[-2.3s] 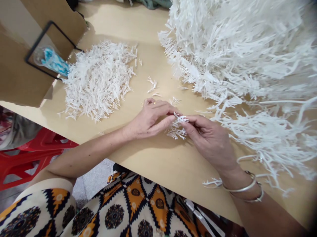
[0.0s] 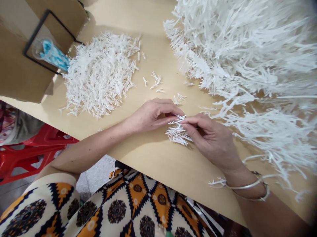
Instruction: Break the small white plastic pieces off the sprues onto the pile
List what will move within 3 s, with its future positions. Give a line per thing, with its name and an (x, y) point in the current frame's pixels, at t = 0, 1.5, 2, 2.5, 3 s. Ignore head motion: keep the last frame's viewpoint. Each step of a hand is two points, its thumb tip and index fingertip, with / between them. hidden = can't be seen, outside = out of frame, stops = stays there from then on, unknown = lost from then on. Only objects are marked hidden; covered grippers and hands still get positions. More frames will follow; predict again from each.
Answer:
small white branched plastic sprue: (179, 130) (188, 118) (186, 123) (182, 130) (193, 116)
left hand: (180, 119)/(184, 119) (180, 117)/(181, 112) (182, 118)/(179, 117) (182, 124)/(176, 125) (154, 90)/(148, 94)
right hand: (183, 126)/(180, 125) (197, 118)/(194, 115) (203, 117)/(213, 107) (190, 119)/(191, 121) (212, 107)/(216, 108)

